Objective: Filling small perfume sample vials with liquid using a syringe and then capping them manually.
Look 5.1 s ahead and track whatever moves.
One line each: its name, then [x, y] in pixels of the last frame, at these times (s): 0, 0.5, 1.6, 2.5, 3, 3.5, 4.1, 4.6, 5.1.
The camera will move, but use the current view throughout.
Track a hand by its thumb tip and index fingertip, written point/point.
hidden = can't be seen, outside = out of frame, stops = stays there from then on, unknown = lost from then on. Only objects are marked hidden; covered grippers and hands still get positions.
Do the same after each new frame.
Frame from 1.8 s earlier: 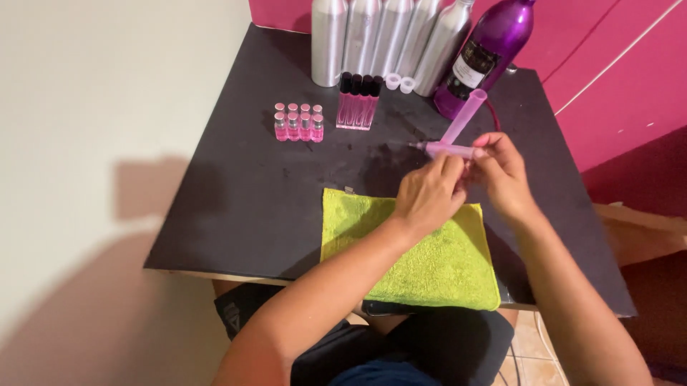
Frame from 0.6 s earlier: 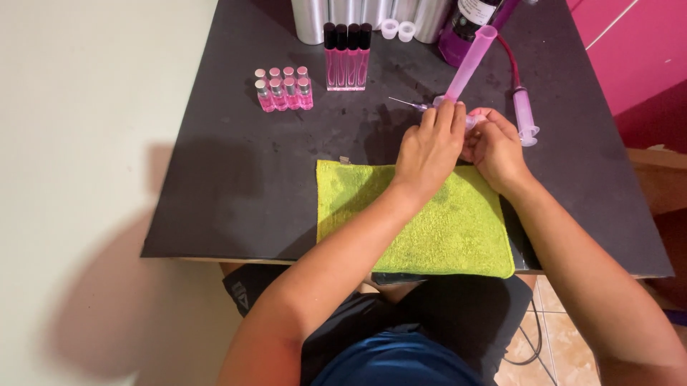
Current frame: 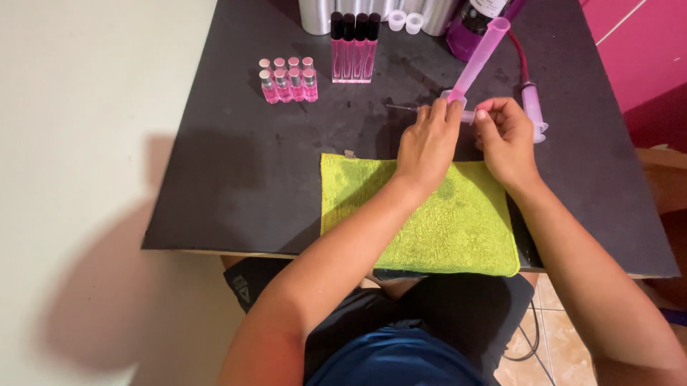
small syringe with needle: [465, 116] [460, 117] [462, 118] [463, 116] [463, 117] [464, 116] [490, 97] outside outside
left hand: [451, 121]/[455, 105] [444, 121]/[450, 111] [444, 120]/[450, 113] [447, 117]/[451, 110] [446, 116]/[450, 109] [446, 116]/[451, 109] [467, 107]/[476, 90] [469, 100]/[455, 64] [430, 90]/[430, 75]
right hand: [481, 112]/[478, 106] [472, 117]/[477, 112] [468, 117]/[477, 115] [468, 116]/[481, 116] [467, 116]/[483, 117] [465, 116]/[483, 116] [501, 101]/[540, 84] outside outside

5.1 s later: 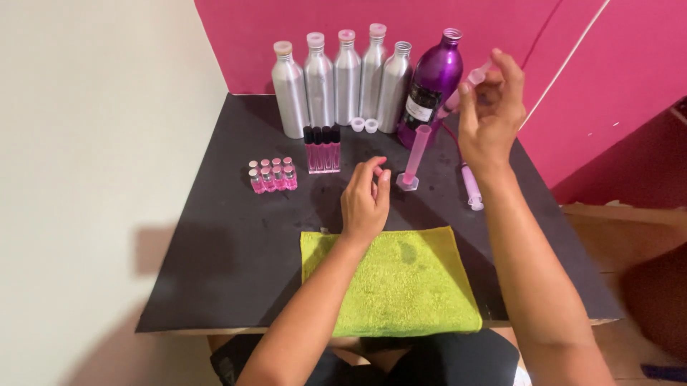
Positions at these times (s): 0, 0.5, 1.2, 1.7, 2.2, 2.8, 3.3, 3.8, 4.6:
small syringe with needle: [464, 90] [506, 113] [438, 155] [424, 175] [419, 169] stops
pink plastic graduated cylinder: [415, 157] [415, 157] [415, 157] [415, 157] [411, 159] [390, 166] [390, 160] stops
slim glass perfume vial: [311, 157] [311, 157] [311, 157] [311, 157] [311, 157] [311, 156] [326, 161] [383, 191] [382, 194]
black spray cap with dip tube: [308, 135] [308, 135] [308, 135] [308, 135] [308, 135] [308, 137] [325, 135] [380, 166] [378, 171]
left hand: [386, 173]/[385, 162] [389, 174]/[386, 165] [397, 206]/[395, 194] [356, 174]/[355, 167] [306, 152]/[295, 127] [308, 155]/[300, 126] [337, 155]/[317, 127] [382, 181]/[380, 161] [385, 188]/[361, 185]
right hand: [465, 80]/[492, 53] [515, 108]/[535, 94] [437, 162]/[448, 149] [419, 185]/[422, 161] [399, 176]/[410, 170] [386, 187]/[391, 173] [402, 177]/[416, 149] [375, 199]/[387, 187] [372, 202]/[387, 202]

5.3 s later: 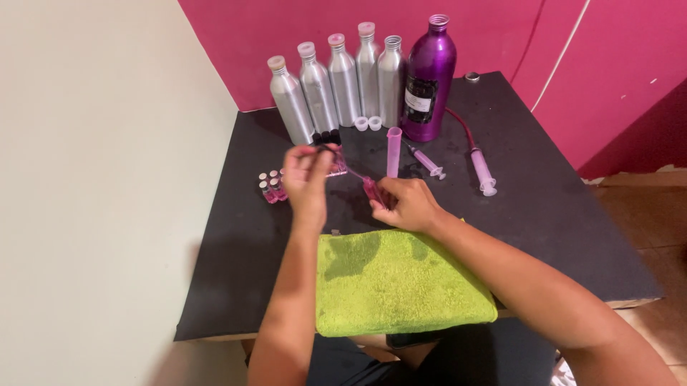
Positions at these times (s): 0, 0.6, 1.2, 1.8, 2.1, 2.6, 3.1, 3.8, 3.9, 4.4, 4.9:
large syringe with red tube: [482, 170] [482, 170] [482, 170] [482, 170] [465, 163] [451, 97] [418, 118] [421, 116] [420, 116] [418, 118] [399, 134]
slim glass perfume vial: [374, 193] [369, 190] [368, 196] [344, 181] [332, 180] stops
black spray cap with dip tube: [322, 149] hidden hidden hidden [348, 188] stops
left hand: [330, 152]/[312, 150] [362, 194]/[360, 179] [368, 193]/[369, 178] [341, 163]/[352, 161] [324, 159]/[342, 160] [308, 154]/[336, 172] [313, 153]/[335, 175] [318, 151]/[336, 176] stops
right hand: [371, 204]/[380, 197] [370, 204]/[374, 193] [371, 211]/[375, 193] [473, 147]/[489, 141] [455, 164]/[481, 152] [472, 88]/[481, 70] [442, 107]/[431, 102] [451, 109]/[434, 101] [448, 108]/[433, 101] [451, 111]/[431, 103] [430, 123]/[410, 118]

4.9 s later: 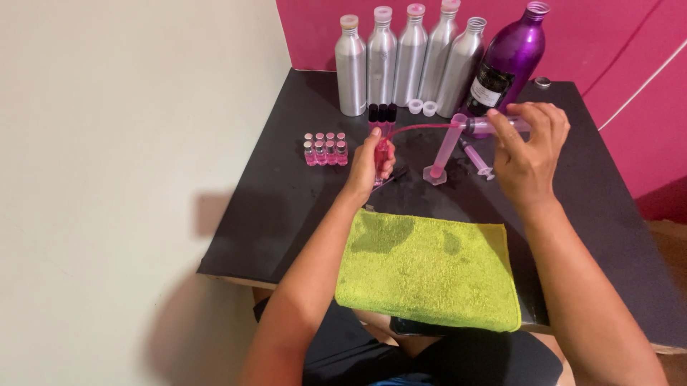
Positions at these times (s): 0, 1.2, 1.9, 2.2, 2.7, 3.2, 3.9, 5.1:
large syringe with red tube: [493, 127] [480, 131] [473, 133] [469, 137] [465, 136] [465, 130] [572, 98] [618, 97]
slim glass perfume vial: [380, 160] [364, 155] [373, 157] [374, 159] [373, 159] [370, 161] [405, 183] [385, 170]
left hand: [378, 130]/[389, 159] [363, 123]/[366, 152] [368, 125]/[380, 161] [364, 124]/[381, 161] [368, 124]/[379, 162] [368, 123]/[377, 163] [408, 146]/[414, 184] [377, 135]/[391, 168]
right hand: [509, 123]/[493, 113] [514, 136]/[524, 129] [509, 139]/[525, 135] [501, 148]/[523, 143] [497, 154]/[538, 150] [499, 142]/[544, 128] [633, 88]/outside [672, 85]/outside

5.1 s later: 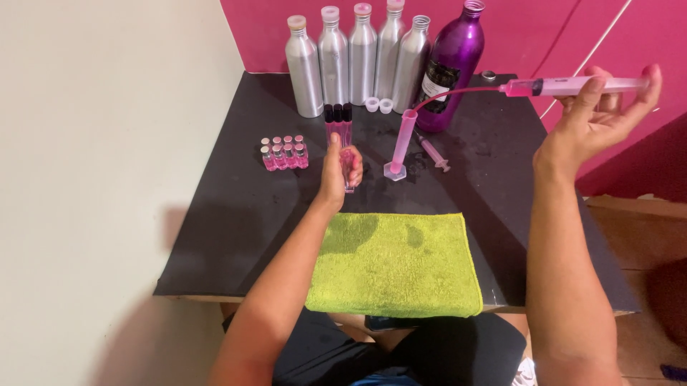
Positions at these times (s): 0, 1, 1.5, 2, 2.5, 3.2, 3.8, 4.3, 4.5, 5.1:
large syringe with red tube: [553, 87] [581, 92] [515, 133] [501, 149] stops
slim glass perfume vial: [348, 170] [347, 169] [353, 164] [351, 159] [352, 164] [350, 166] [363, 174] [371, 182] stops
black spray cap with dip tube: [362, 171] [362, 171] [362, 171] [362, 171] [372, 179] [417, 155] [395, 169] [383, 176] [377, 179] [379, 182]
left hand: [336, 136]/[354, 169] [334, 136]/[354, 168] [350, 143]/[359, 164] [365, 175]/[353, 163] [368, 185]/[355, 174] [362, 183]/[352, 175] [378, 188]/[363, 181] [386, 191]/[372, 186] stops
right hand: [600, 73]/[659, 69] [626, 97]/[630, 91] [546, 124]/[553, 132] [523, 119]/[534, 119] [376, 182]/[377, 173] [413, 163]/[409, 145] [393, 175]/[388, 162] [381, 189]/[385, 166] [381, 184]/[394, 179] [381, 183]/[390, 178]

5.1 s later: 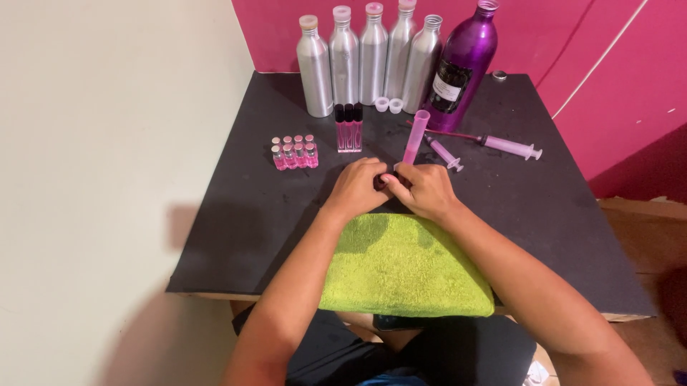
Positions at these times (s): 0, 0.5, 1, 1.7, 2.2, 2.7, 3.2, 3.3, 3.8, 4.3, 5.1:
slim glass perfume vial: [379, 183] [370, 167] [320, 119] [330, 132] stops
black spray cap with dip tube: [385, 179] [385, 160] [316, 89] [323, 107] stops
slim glass perfume vial with black cap: [341, 129] [341, 129] [341, 129] [341, 129] [341, 129] [341, 129] [341, 129] [341, 129] [341, 132] [387, 180] [398, 169]
left hand: [390, 186]/[376, 187] [383, 178]/[387, 163] [328, 109]/[316, 94] [333, 125]/[327, 112] [332, 124]/[325, 112] [327, 124]/[324, 107] [322, 116]/[320, 82] [332, 119]/[334, 83] [346, 120]/[343, 112] [409, 162]/[414, 148] [392, 147]/[387, 134]
right hand: [387, 180]/[397, 176] [394, 174]/[403, 167] [394, 177]/[398, 169] [395, 178]/[396, 171] [395, 179]/[396, 172] [394, 179]/[395, 171] [395, 180]/[395, 171] [395, 180]/[396, 171] [397, 178]/[397, 172] [384, 195]/[393, 194] [386, 185]/[402, 188]

